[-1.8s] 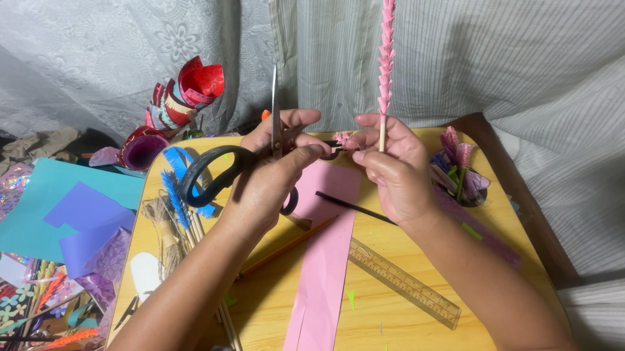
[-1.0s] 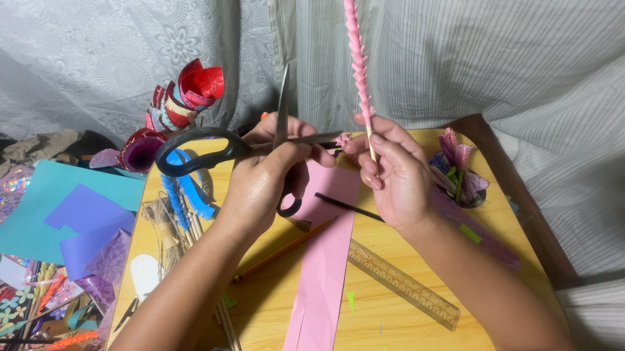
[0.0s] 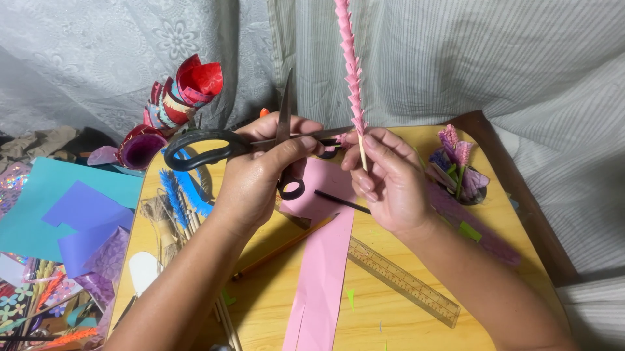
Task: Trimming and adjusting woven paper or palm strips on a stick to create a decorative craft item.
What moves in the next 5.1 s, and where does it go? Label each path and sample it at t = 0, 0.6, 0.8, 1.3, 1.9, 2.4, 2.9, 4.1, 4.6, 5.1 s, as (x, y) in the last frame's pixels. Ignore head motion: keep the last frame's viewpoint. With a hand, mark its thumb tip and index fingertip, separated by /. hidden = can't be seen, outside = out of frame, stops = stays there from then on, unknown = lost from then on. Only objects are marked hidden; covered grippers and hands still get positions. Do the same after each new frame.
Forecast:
black-handled scissors: (280, 142) (282, 144) (281, 143) (283, 172) (312, 196) (289, 186) (295, 191) (287, 192) (284, 181) (289, 188)
pink paper flower spike on a wooden stick: (353, 76) (354, 77) (353, 76) (353, 71) (356, 66) (347, 70) (344, 73) (339, 72) (336, 73) (315, 83)
left hand: (313, 140)/(315, 131) (314, 144)/(321, 133) (313, 146)/(321, 135) (330, 160)/(336, 144) (348, 192)/(351, 169) (331, 160)/(334, 150) (342, 165)/(346, 158) (330, 160)/(338, 151) (322, 153)/(330, 141) (329, 157)/(339, 147)
right hand: (367, 141)/(354, 143) (365, 142)/(353, 148) (365, 143)/(353, 148) (365, 143)/(362, 146) (367, 143)/(364, 146) (365, 146)/(358, 147) (361, 148)/(357, 147) (361, 146)/(358, 143) (357, 145)/(356, 137) (351, 152)/(354, 145)

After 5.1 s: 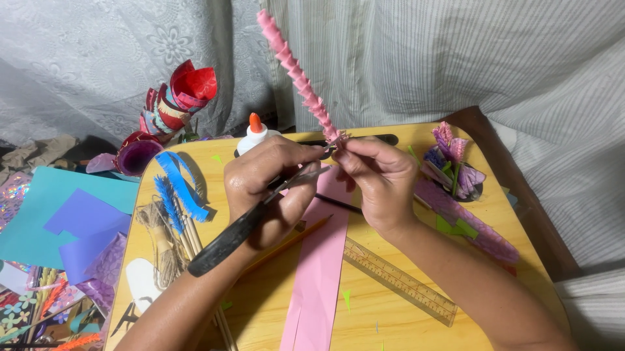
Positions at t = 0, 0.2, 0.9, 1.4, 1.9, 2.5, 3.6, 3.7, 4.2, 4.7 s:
black-handled scissors: (275, 193) (273, 193) (270, 185) (270, 190) (259, 178) (266, 187) (269, 180) (263, 181) (251, 162) (253, 170)
pink paper flower spike on a wooden stick: (303, 86) (300, 89) (312, 77) (310, 77) (310, 76) (310, 77) (327, 81) (334, 82) (325, 80) (323, 78)
left hand: (314, 160)/(324, 150) (313, 162)/(321, 154) (306, 155)/(312, 145) (308, 159)/(314, 145) (295, 152)/(300, 137) (308, 158)/(313, 144) (308, 153)/(315, 141) (306, 154)/(312, 142) (290, 146)/(294, 132) (292, 149)/(299, 137)
right hand: (341, 153)/(344, 146) (340, 153)/(349, 142) (345, 151)/(349, 139) (347, 153)/(349, 142) (345, 151)/(363, 154) (343, 154)/(360, 158) (326, 169)/(322, 160) (323, 170)/(321, 161) (321, 173)/(317, 163) (315, 177)/(315, 165)

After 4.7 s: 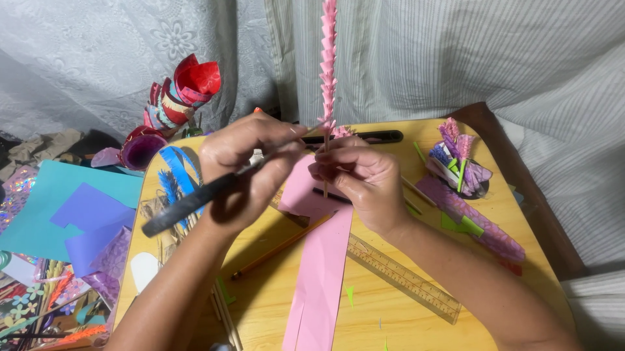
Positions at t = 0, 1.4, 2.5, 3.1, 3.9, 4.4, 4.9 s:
black-handled scissors: (256, 166) (255, 170) (241, 147) (232, 145) (242, 153) (226, 140) (232, 142)
pink paper flower spike on a wooden stick: (327, 72) (313, 75) (312, 79) (315, 79) (311, 81) stops
left hand: (296, 144)/(303, 132) (297, 147)/(304, 138) (283, 139)/(284, 123) (275, 133)/(278, 119) (282, 141)/(270, 152) (268, 129)/(271, 115) (272, 132)/(277, 120)

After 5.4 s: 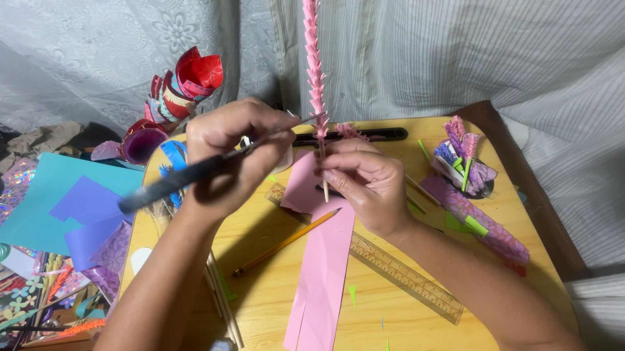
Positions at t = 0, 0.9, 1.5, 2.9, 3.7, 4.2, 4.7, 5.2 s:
black-handled scissors: (244, 150) (237, 141) (250, 155) (234, 141) (257, 167) (227, 138) (235, 147) (227, 142)
left hand: (288, 133)/(294, 127) (281, 128)/(284, 118) (288, 138)/(301, 131) (281, 129)/(283, 122) (297, 139)/(303, 130) (274, 128)/(277, 113) (282, 137)/(288, 126) (275, 131)/(275, 120)
right hand: (324, 172)/(321, 164) (320, 176)/(318, 166) (325, 174)/(321, 162) (319, 179)/(316, 169) (322, 176)/(314, 162) (319, 183)/(312, 172) stops

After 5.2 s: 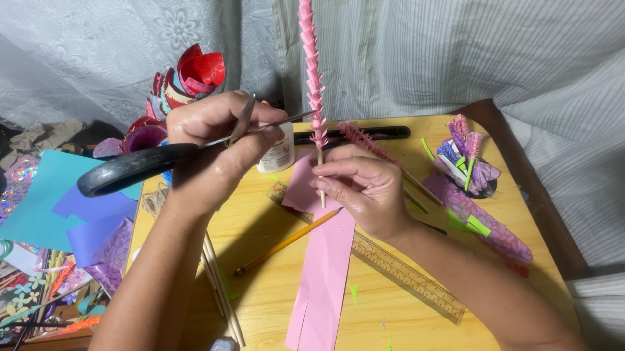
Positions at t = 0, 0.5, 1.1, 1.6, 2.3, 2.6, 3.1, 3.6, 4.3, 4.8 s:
black-handled scissors: (229, 139) (251, 157) (228, 138) (230, 146) (229, 139) (221, 136) (229, 141) (227, 149) stops
left hand: (277, 129)/(278, 118) (292, 139)/(300, 131) (276, 125)/(277, 116) (275, 133)/(279, 131) (281, 130)/(265, 134) (272, 125)/(272, 114) (280, 131)/(280, 122) (277, 133)/(281, 128) stops

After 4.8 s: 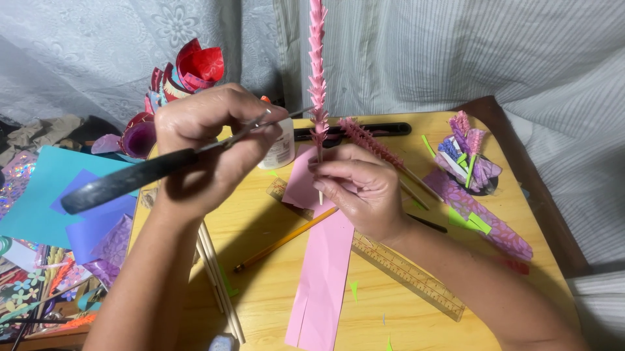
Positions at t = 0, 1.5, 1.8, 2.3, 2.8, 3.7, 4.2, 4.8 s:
black-handled scissors: (225, 143) (227, 148) (221, 141) (229, 144) (219, 145) (231, 149) (207, 143) (210, 136)
pink paper flower spike on a wooden stick: (318, 76) (303, 77) (308, 77) (306, 77) (310, 77) (307, 79) (315, 78) (312, 82)
left hand: (278, 128)/(276, 125) (275, 127)/(281, 125) (268, 122)/(270, 125) (271, 130)/(277, 127) (267, 128)/(273, 126) (278, 132)/(284, 129) (263, 130)/(265, 127) (267, 132)/(269, 126)

